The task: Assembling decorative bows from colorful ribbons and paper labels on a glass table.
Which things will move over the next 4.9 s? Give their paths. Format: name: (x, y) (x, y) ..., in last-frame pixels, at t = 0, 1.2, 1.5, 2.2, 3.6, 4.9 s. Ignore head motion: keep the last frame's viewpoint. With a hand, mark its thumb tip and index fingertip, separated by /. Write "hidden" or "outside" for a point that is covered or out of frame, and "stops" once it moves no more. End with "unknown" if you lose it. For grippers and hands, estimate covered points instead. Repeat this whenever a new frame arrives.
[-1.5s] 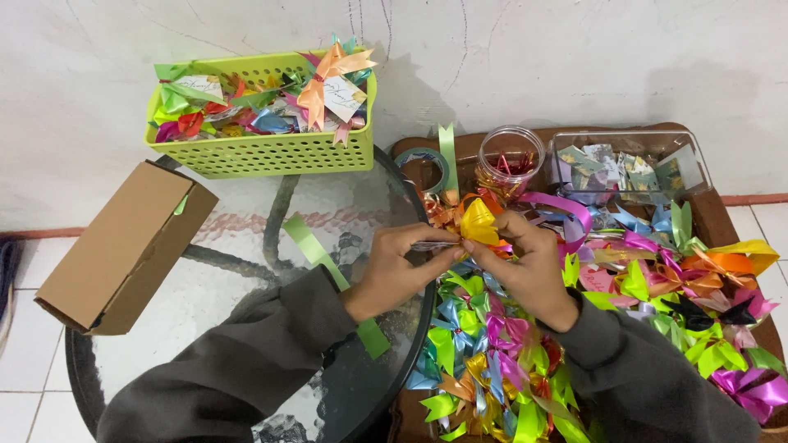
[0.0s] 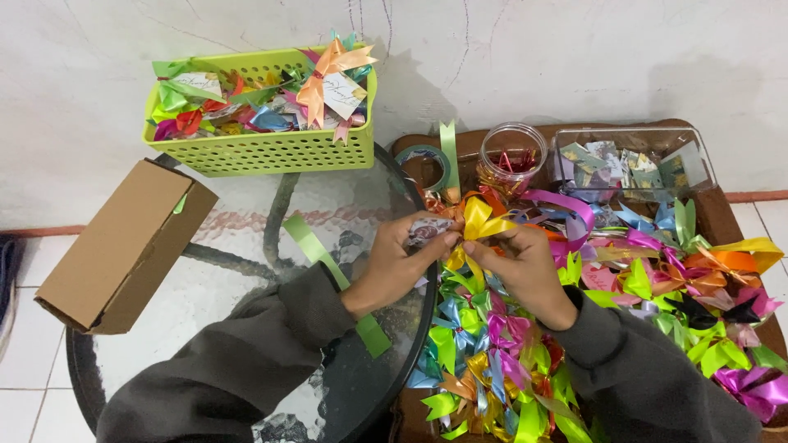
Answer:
left hand: (455, 234)/(459, 233) (440, 219)/(452, 214) (450, 229)/(455, 210) (449, 229)/(458, 211) (459, 237)/(466, 228) (454, 232)/(466, 241)

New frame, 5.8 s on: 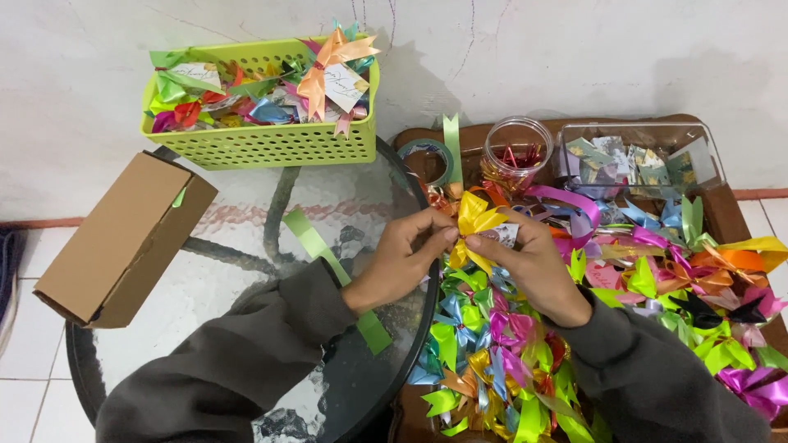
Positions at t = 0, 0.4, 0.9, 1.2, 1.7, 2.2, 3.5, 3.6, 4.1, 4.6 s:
right hand: (463, 238)/(462, 227) (461, 241)/(461, 240) (473, 237)/(470, 230) (469, 240)/(469, 234) (467, 240)/(465, 236) (468, 241)/(465, 235) (463, 246)/(468, 237) (463, 247)/(468, 243) (458, 241)/(462, 237) (459, 241)/(464, 236)

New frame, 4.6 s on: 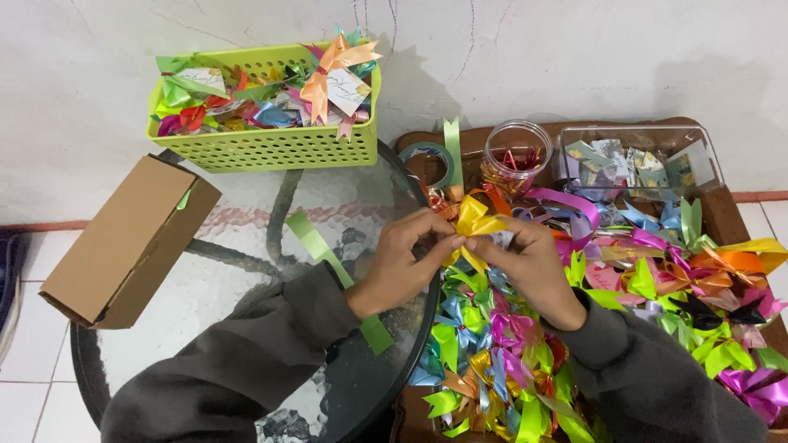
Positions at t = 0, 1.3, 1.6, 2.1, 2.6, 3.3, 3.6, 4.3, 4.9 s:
left hand: (460, 233)/(458, 240) (459, 231)/(454, 240) (458, 229)/(456, 236) (456, 223)/(460, 234) (454, 226)/(452, 223) (452, 228)/(451, 230) (466, 239)/(461, 241) (462, 240)/(468, 238) (463, 239)/(464, 230)
right hand: (460, 243)/(465, 239) (480, 227)/(472, 215) (485, 222)/(475, 212) (486, 222)/(477, 212) (472, 250)/(464, 236) (457, 248)/(451, 242) (472, 237)/(472, 238) (471, 229)/(467, 236) (487, 228)/(488, 222)

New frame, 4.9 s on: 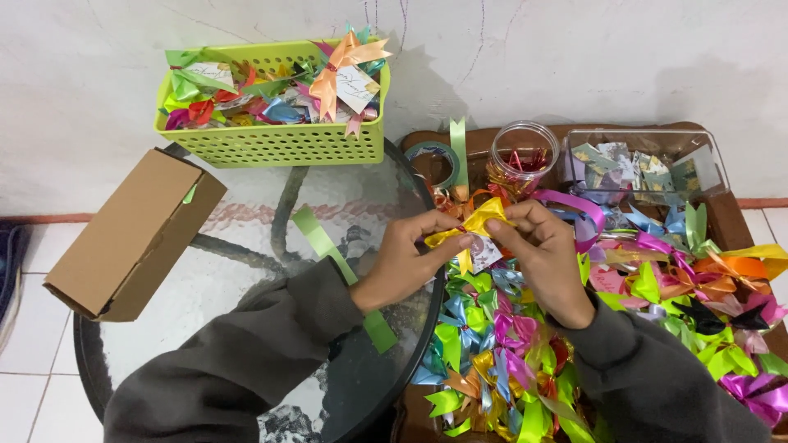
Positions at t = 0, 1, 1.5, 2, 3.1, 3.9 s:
yellow ribbon bow with paper label: (474, 229) (469, 221) (469, 220) (471, 222) (358, 108) (227, 68)
left hand: (470, 238)/(471, 229) (452, 219)/(458, 223) (453, 218)/(459, 222) (458, 222)/(461, 222) (336, 96)/(341, 92) (191, 57)/(181, 39)
right hand: (494, 227)/(494, 222) (450, 254)/(456, 244) (451, 255)/(458, 242) (474, 245)/(474, 233) (553, 210)/(546, 184) (648, 172)/(645, 149)

